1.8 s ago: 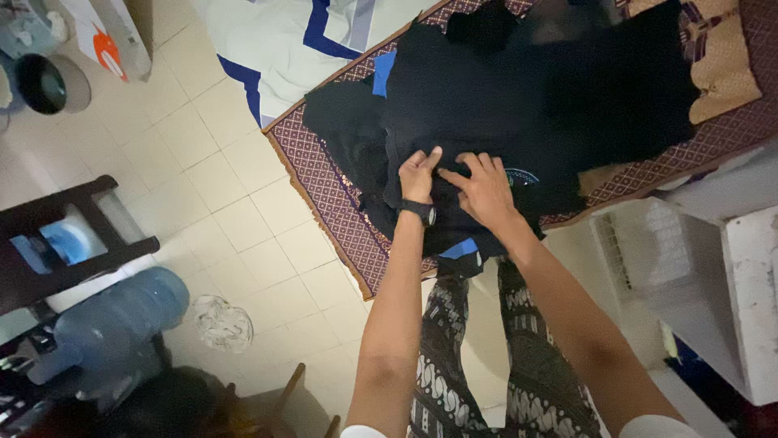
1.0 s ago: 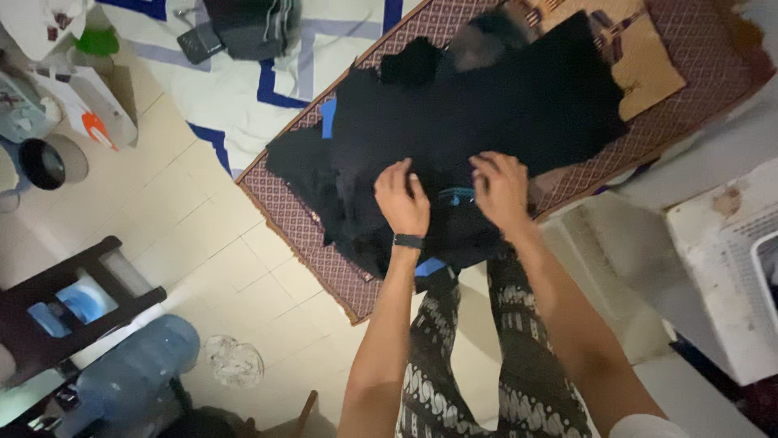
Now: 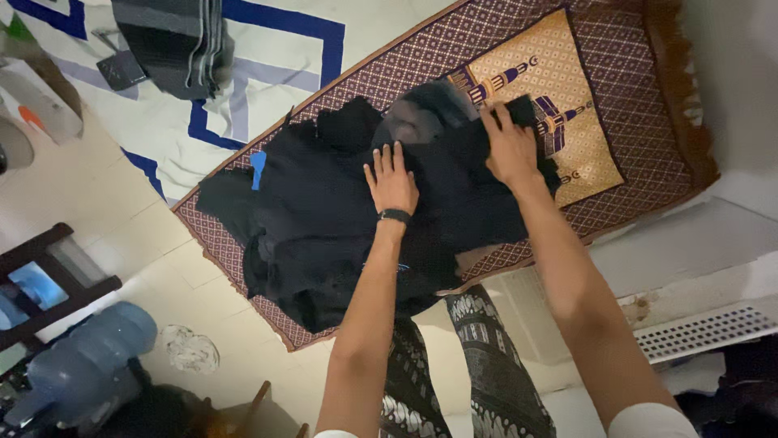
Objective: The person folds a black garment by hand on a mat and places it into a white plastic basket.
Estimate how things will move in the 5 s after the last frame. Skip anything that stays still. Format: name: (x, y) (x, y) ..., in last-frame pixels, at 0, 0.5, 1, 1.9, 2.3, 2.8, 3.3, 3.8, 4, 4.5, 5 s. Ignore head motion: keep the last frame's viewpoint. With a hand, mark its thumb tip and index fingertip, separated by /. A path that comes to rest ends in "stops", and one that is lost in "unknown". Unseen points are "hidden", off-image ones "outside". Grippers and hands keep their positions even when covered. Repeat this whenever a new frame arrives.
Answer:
black T-shirt with star logo: (413, 195) (412, 218) (400, 227) (398, 247) (395, 243) (352, 250) (329, 251) (349, 249) (349, 252) (383, 244) (386, 252)
left hand: (410, 173)/(396, 141) (400, 184)/(399, 167) (349, 216)/(331, 199) (299, 222)/(314, 212) (309, 228)/(307, 222) (273, 236)/(241, 209) (273, 241)/(263, 220) (249, 230)/(242, 220) (276, 261)/(281, 247) (316, 282)/(309, 261) (325, 286)/(311, 271)
right hand: (497, 158)/(489, 112) (525, 202)/(526, 193) (363, 179)/(378, 160) (339, 291)/(331, 281) (327, 278)/(327, 262) (276, 243)/(270, 234) (265, 246)/(251, 236) (269, 264)/(255, 252) (307, 280)/(294, 258) (337, 282)/(334, 269) (350, 294)/(343, 282)

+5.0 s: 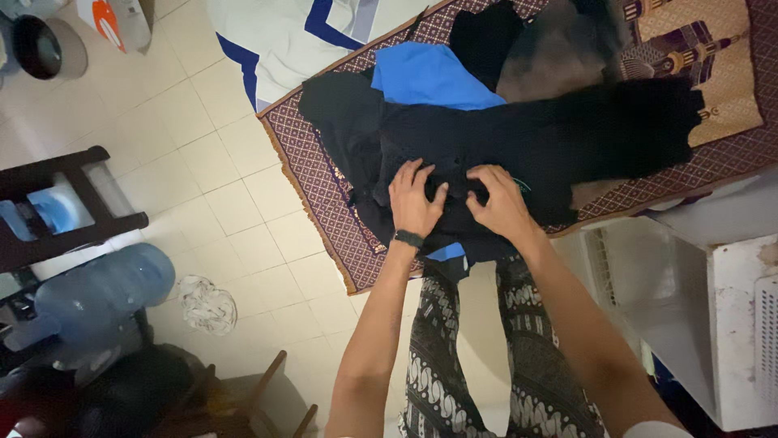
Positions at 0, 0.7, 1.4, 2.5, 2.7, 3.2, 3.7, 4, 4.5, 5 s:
black T-shirt with star logo: (532, 141) (534, 140) (535, 139) (522, 142) (532, 141) (519, 148) (518, 140) (487, 154) (468, 166) (466, 166)
left hand: (443, 185)/(431, 166) (421, 171)/(415, 152) (410, 148)/(404, 150) (520, 147)/(527, 136) (544, 147)/(551, 119) (599, 157)/(596, 117) (589, 128)/(589, 116) (439, 151)/(463, 138) (385, 177)/(378, 160) (464, 176)/(458, 146)
right hand: (472, 195)/(472, 178) (452, 171)/(461, 150) (469, 138)/(476, 126) (668, 114)/(667, 104) (668, 125)/(681, 116) (641, 123)/(662, 123) (638, 125)/(659, 124) (495, 163)/(519, 144) (491, 164)/(505, 151) (522, 161)/(538, 168)

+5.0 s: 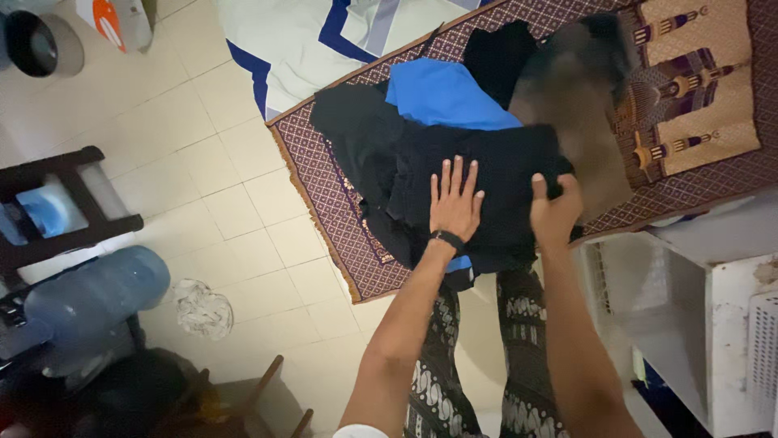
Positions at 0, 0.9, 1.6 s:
black T-shirt with star logo: (480, 180) (430, 179) (395, 277)
left hand: (479, 190)/(474, 161) (395, 178)/(388, 174) (382, 236)/(389, 226)
right hand: (537, 176)/(552, 184) (437, 186)/(467, 173) (393, 296)/(404, 283)

